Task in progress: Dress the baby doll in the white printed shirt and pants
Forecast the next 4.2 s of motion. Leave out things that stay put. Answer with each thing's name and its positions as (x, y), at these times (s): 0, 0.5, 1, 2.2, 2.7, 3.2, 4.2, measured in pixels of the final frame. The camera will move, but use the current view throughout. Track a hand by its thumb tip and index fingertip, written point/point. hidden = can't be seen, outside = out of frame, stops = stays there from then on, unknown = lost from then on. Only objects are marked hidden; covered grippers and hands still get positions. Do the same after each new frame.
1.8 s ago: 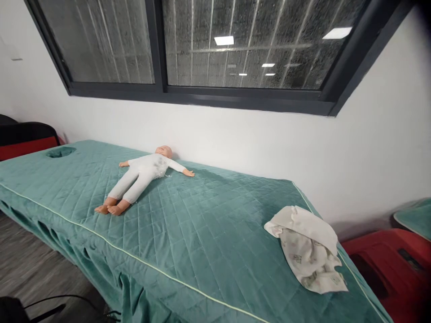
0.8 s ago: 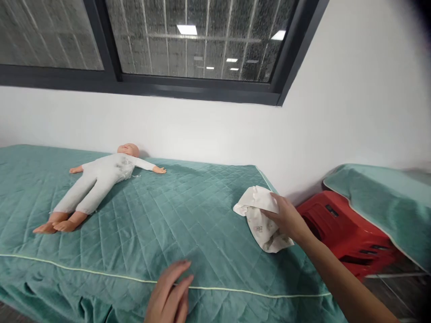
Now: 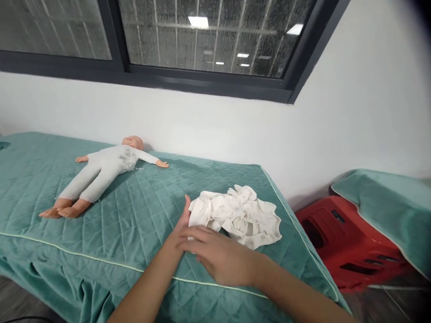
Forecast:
white printed baby shirt: (222, 214) (216, 212) (212, 219) (222, 222) (221, 221) (220, 218) (192, 230)
white printed baby pants: (259, 215) (259, 215) (249, 209) hidden hidden (277, 217) (282, 221)
left hand: (194, 196)/(217, 206) (200, 204)/(204, 202) (182, 199)/(194, 198) (184, 200)/(191, 197) (185, 200)/(192, 198) (184, 208)/(178, 205) (226, 185)/(226, 186)
right hand: (205, 248)/(182, 241) (242, 224)/(244, 206) (261, 201)/(256, 200) unknown

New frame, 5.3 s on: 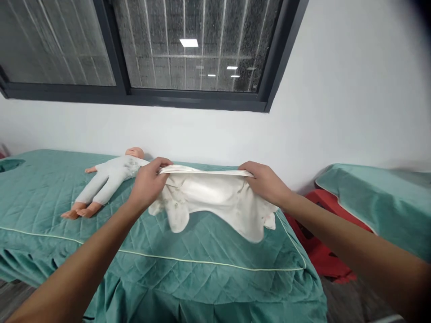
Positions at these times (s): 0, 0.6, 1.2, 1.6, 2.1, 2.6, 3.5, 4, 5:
white printed baby shirt: (210, 196) (199, 210) (196, 215) (194, 202) (194, 190) (193, 191) (194, 192) (192, 190) (190, 188)
left hand: (167, 171)/(173, 166) (170, 181)/(172, 177) (187, 190)/(183, 184) (185, 184)/(181, 176) (187, 175)/(183, 168) (183, 173)/(181, 171) (184, 174)/(181, 173) (183, 175)/(179, 174) (179, 196)/(177, 201)
right hand: (248, 177)/(237, 174) (227, 185)/(222, 182) (201, 195)/(208, 187) (201, 185)/(208, 175) (200, 178)/(206, 171) (198, 178)/(205, 172) (199, 178)/(206, 173) (199, 177)/(204, 171) (198, 178)/(201, 175)

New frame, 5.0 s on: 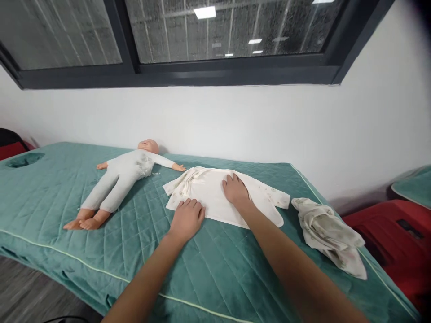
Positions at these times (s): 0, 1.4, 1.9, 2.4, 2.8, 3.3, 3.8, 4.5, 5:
left hand: (203, 208)/(200, 213) (164, 170)/(169, 167) (181, 178)/(184, 173) (186, 188)/(192, 183) (178, 211)/(195, 196) (186, 207)/(193, 203) (199, 208)/(200, 208) (161, 191)/(159, 189) (187, 198)/(188, 187)
right hand: (225, 181)/(227, 176) (203, 171)/(205, 169) (209, 176)/(208, 169) (207, 173)/(211, 169) (207, 177)/(210, 172) (206, 175)/(207, 171) (211, 174)/(210, 170) (204, 166)/(202, 165) (198, 182)/(196, 174)

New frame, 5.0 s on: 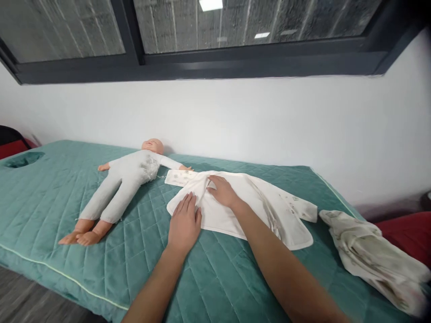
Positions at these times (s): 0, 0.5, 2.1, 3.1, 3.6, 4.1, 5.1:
baby doll: (132, 170) (132, 170) (132, 170) (132, 170) (136, 166) (116, 149) (242, 190)
white printed baby shirt: (232, 206) (229, 207) (224, 212) (234, 208) stops
left hand: (199, 209)/(199, 196) (201, 212)/(203, 206) (221, 182)/(215, 174) (202, 202)/(205, 183) (111, 166)/(122, 175) (76, 144)/(99, 154) (221, 196)/(222, 194)
right hand: (209, 189)/(206, 179) (286, 193)/(292, 194) (241, 197)/(245, 187) (222, 192)/(216, 184) (151, 144)/(158, 144) (128, 119)/(133, 114) (248, 158)/(253, 156)

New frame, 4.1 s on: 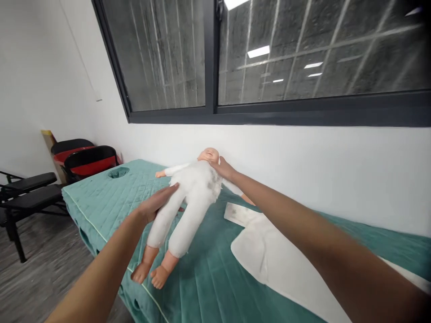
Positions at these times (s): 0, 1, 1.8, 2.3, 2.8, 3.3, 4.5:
baby doll: (197, 186) (328, 259) (325, 262) (347, 276) (343, 277) (346, 274) (326, 259)
white printed baby shirt: (296, 265) (296, 265) (267, 260) (271, 265) (272, 265) (271, 259) (332, 287)
left hand: (180, 184)/(186, 189) (307, 263)/(301, 257) (264, 226)/(263, 229) (253, 222)/(254, 220) (263, 224)/(265, 226) (257, 221)/(254, 219) (316, 223)/(309, 224)
right hand: (208, 161)/(209, 156) (333, 217)/(334, 212) (272, 221)/(276, 216) (279, 233)/(285, 231) (275, 232)/(281, 228) (321, 227)/(317, 220) (359, 255)/(352, 250)

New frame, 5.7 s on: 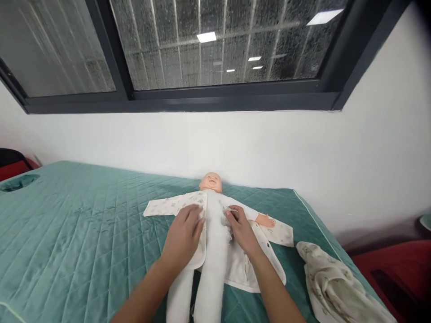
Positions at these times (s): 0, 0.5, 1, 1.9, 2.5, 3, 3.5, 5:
baby doll: (213, 220) (212, 222) (213, 211) (210, 214) (208, 214) (202, 228) stops
white printed baby shirt: (226, 238) (230, 244) (233, 251) (234, 242) (229, 236) (207, 229) (202, 229) (199, 226)
left hand: (203, 219)/(205, 210) (226, 199)/(224, 190) (258, 221)/(262, 217) (251, 221)/(252, 220) (242, 219)/(245, 216) (215, 188)/(217, 190) (218, 194)/(219, 191) (164, 258)/(169, 247)
right hand: (227, 210)/(228, 208) (223, 215)/(225, 205) (227, 221)/(222, 210) (274, 211)/(282, 218) (249, 199)/(249, 202) (212, 221)/(210, 204) (207, 224)/(202, 219) (232, 265)/(231, 252)

